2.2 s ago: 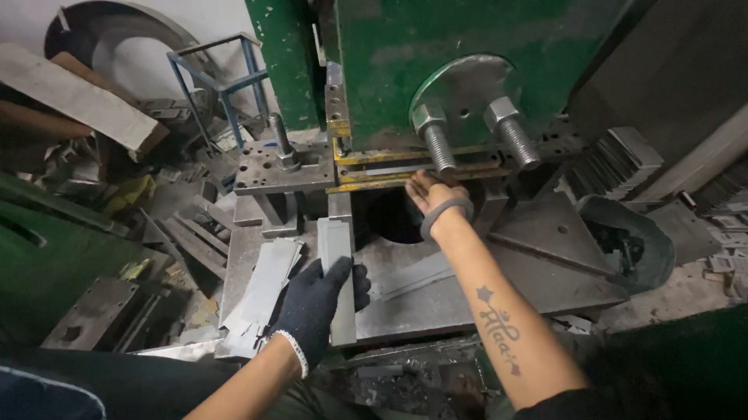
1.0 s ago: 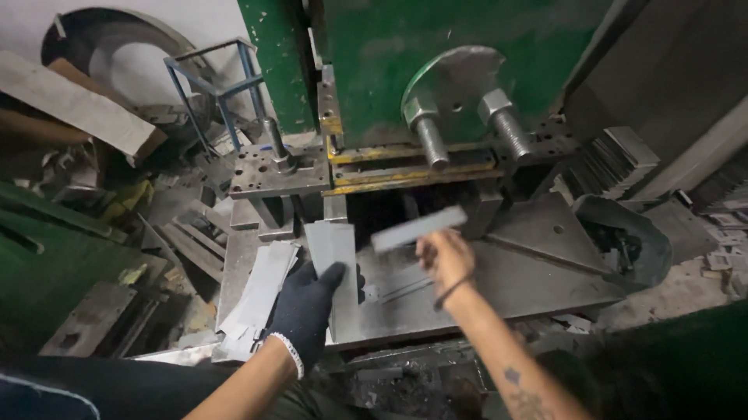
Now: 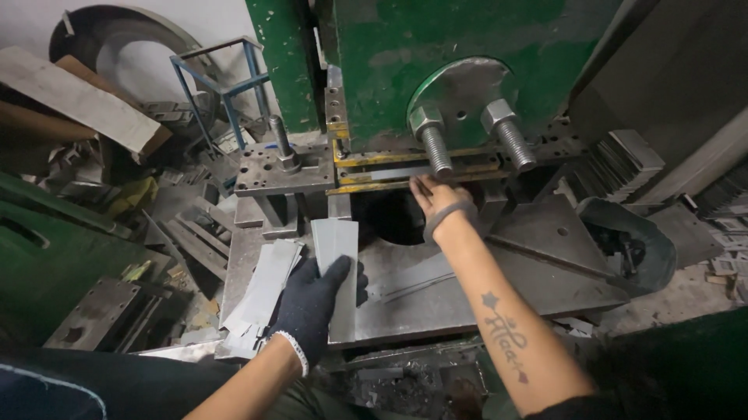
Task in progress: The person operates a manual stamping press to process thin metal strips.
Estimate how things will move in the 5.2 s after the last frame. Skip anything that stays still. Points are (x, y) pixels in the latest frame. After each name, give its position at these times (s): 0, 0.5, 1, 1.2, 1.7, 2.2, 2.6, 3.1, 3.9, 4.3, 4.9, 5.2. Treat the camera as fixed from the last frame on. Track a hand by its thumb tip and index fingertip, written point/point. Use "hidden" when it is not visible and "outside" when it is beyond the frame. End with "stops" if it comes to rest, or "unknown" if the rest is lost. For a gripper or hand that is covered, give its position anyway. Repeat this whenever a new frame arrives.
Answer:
stack of thin metal strips: (339, 278) (341, 280) (342, 282) (344, 280) (345, 276) (342, 274) (357, 278) (343, 274) (334, 269) (336, 273) (340, 265) (344, 265)
thin metal strip: (409, 173) (410, 172) (407, 174) (408, 171) (415, 186) (425, 202) (422, 268) (422, 268) (422, 268) (422, 268) (422, 268) hidden
thin metal strip: hidden hidden hidden hidden hidden hidden hidden (377, 259) (409, 169) (414, 169) (424, 223) (431, 257)
left hand: (345, 260)/(349, 261) (346, 264)/(357, 267) (345, 266)/(356, 269) (348, 264)/(358, 268) (347, 259)/(359, 260) (341, 261)/(356, 260) (363, 269)/(360, 267) (361, 269)/(361, 262) (347, 256)/(352, 258) (334, 255)/(349, 257) (343, 255)/(349, 251) (347, 254)/(353, 251)
right hand: (429, 183)/(432, 176) (436, 179)/(436, 174) (428, 180)/(430, 181) (431, 182)/(432, 179) (435, 181)/(436, 176) (438, 208)/(434, 214) (425, 272)/(427, 281) (383, 266)/(385, 270) (430, 180)/(430, 177) (434, 181)/(434, 176) (446, 178)/(442, 178) (438, 264)/(437, 266)

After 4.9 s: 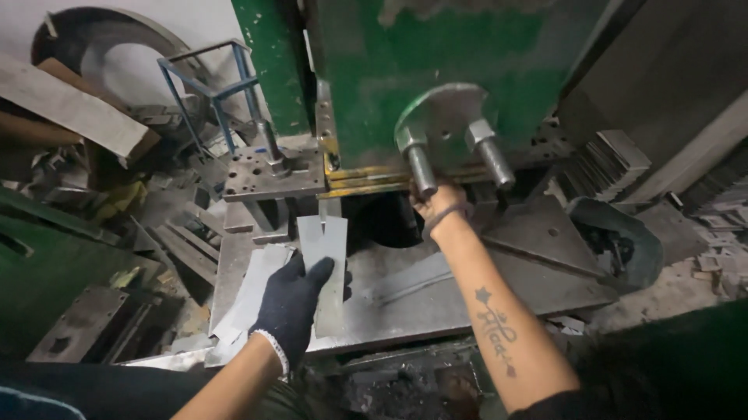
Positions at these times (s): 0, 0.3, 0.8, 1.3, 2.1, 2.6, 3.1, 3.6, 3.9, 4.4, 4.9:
stack of thin metal strips: (326, 273) (329, 272) (338, 280) (327, 280) (326, 282) (325, 282) (330, 283) (333, 282) (343, 287) hidden hidden
thin metal strip: (409, 230) (416, 265) (408, 273) (408, 273) (408, 273) (408, 273) (408, 273) (408, 273) hidden hidden hidden
thin metal strip: hidden hidden (358, 288) (401, 177) (398, 174) (402, 173) (406, 173) (418, 231) (408, 280) stops
thin metal strip: hidden hidden hidden hidden hidden hidden hidden hidden hidden (393, 227) (401, 175)
left hand: (329, 263)/(335, 258) (332, 262)/(339, 258) (352, 275)/(356, 280) (337, 262)/(344, 263) (327, 263)/(338, 262) (331, 272)/(336, 260) (332, 273)/(339, 262) (332, 271)/(338, 259) (346, 277)/(347, 265) (345, 271)/(344, 262) (345, 271)/(344, 264)
right hand: (435, 180)/(430, 179) (428, 267)/(426, 269) (368, 280)/(369, 280) (414, 179)/(417, 180) (416, 174)/(420, 175) (425, 178)/(422, 175) (423, 219)/(421, 218) (424, 238)/(425, 241) (416, 275)/(417, 286) (404, 229)/(405, 232) (413, 179)/(414, 180)

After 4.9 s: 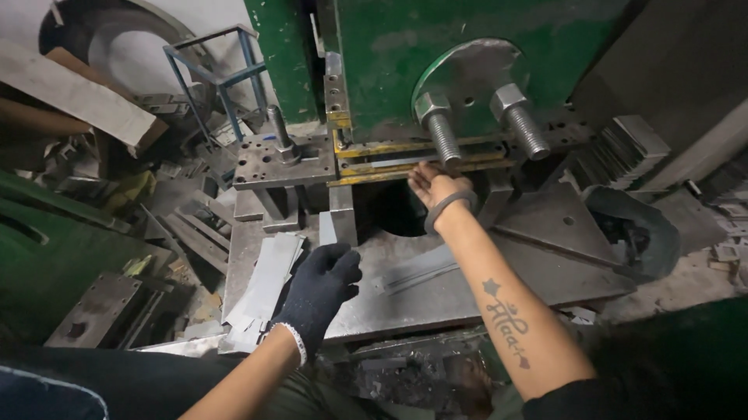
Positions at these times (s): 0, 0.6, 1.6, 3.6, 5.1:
thin metal strip: (411, 161) (410, 156) (426, 258) hidden hidden
bunch of stamped metal strips: (418, 272) (418, 272) (418, 272) outside hidden
right hand: (423, 165)/(424, 166) (427, 159)/(430, 161) (437, 266)/(435, 269) (630, 414)/(644, 404) (471, 395)/(478, 403)

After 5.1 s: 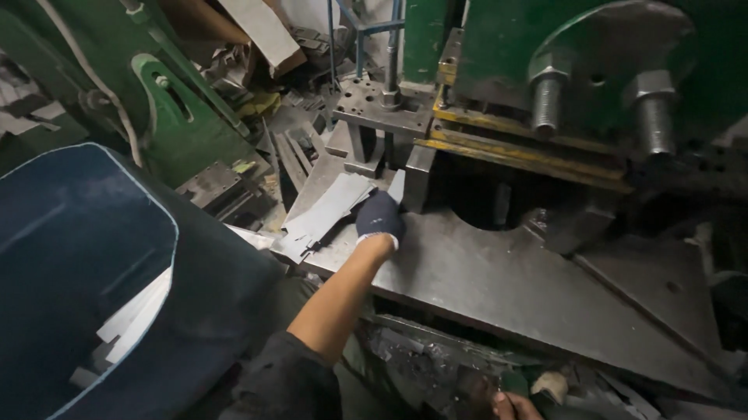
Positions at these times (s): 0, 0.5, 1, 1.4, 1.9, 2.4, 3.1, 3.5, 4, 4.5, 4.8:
second stack of thin metal strips: (395, 190) (359, 179) (360, 202) (402, 207) (374, 194) (382, 211) (385, 205) (384, 205) (385, 208) (391, 216) (396, 223)
thin metal strip: hidden hidden hidden (407, 143) (495, 88) (484, 107) (502, 105) (503, 106) (488, 168) (474, 228) (441, 183)
left hand: (393, 210)/(389, 208) (368, 194)/(353, 198) (356, 209)/(380, 196) (413, 226)/(414, 215) (385, 186)/(391, 188) (394, 210)/(397, 210) (395, 198)/(400, 202) (394, 203)/(395, 220) (394, 197)/(408, 208) (402, 213)/(405, 211) (415, 221)/(408, 221)
right hand: (498, 394)/(502, 405) (488, 357)/(489, 359) (489, 337)/(486, 344) (456, 228)/(445, 227) (518, 161)/(526, 161) (511, 148)/(520, 150) (522, 140)/(526, 142) (525, 140)/(526, 143) (526, 143)/(528, 138) (494, 251)/(492, 253) (467, 221)/(458, 230)

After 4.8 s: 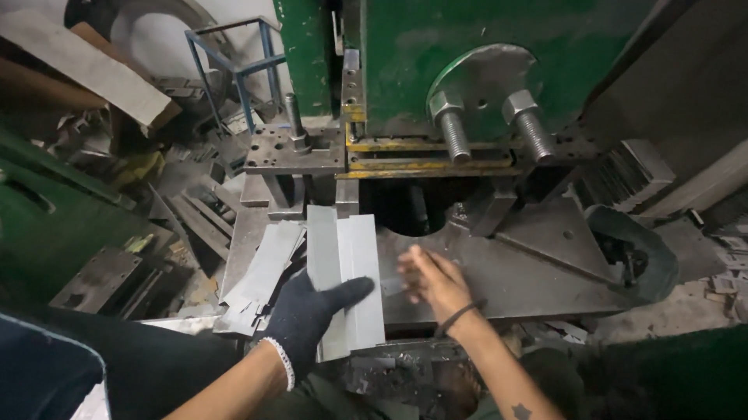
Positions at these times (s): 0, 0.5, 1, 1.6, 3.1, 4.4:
second stack of thin metal strips: (346, 282) (329, 279) (336, 280) (343, 287) (329, 292) (332, 290)
thin metal strip: (366, 280) (433, 168) (421, 154) (426, 151) (424, 264) (424, 264)
thin metal strip: hidden hidden hidden hidden (413, 219) (424, 154)
left hand: (367, 279)/(357, 275) (350, 264)/(345, 272) (358, 269)/(353, 279) (360, 273)/(357, 287) (345, 268)/(353, 285) (344, 268)/(353, 281)
right hand: (412, 255)/(405, 264) (443, 181)/(445, 183) (434, 159)/(439, 163) (437, 157)/(439, 161) (413, 226)/(415, 225) (435, 159)/(439, 161)

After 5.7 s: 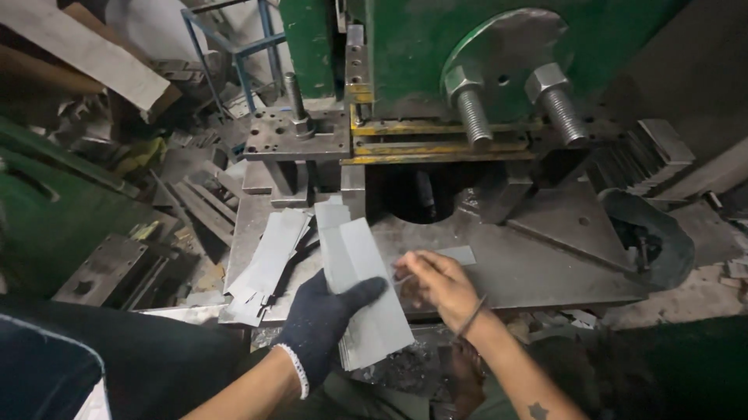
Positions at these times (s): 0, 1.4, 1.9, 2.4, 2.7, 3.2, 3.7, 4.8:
thin metal strip: (376, 286) (431, 139) (429, 139) (429, 140) (430, 148) (432, 159) (434, 254) (434, 254)
thin metal strip: hidden (365, 288) (368, 289) (363, 293) (368, 290) (369, 293) (376, 296) (427, 140)
left hand: (378, 280)/(372, 280) (375, 265)/(370, 276) (376, 269)/(373, 279) (369, 268)/(368, 279) (371, 267)/(371, 276) (372, 272)/(373, 277) (378, 279)/(374, 284) (367, 271)/(374, 285)
right hand: (413, 257)/(406, 268) (449, 143)/(452, 147) (447, 142)/(451, 145) (449, 144)/(451, 151) (452, 145)/(449, 148) (458, 169)/(453, 171) (416, 262)/(409, 271) (444, 144)/(446, 148)

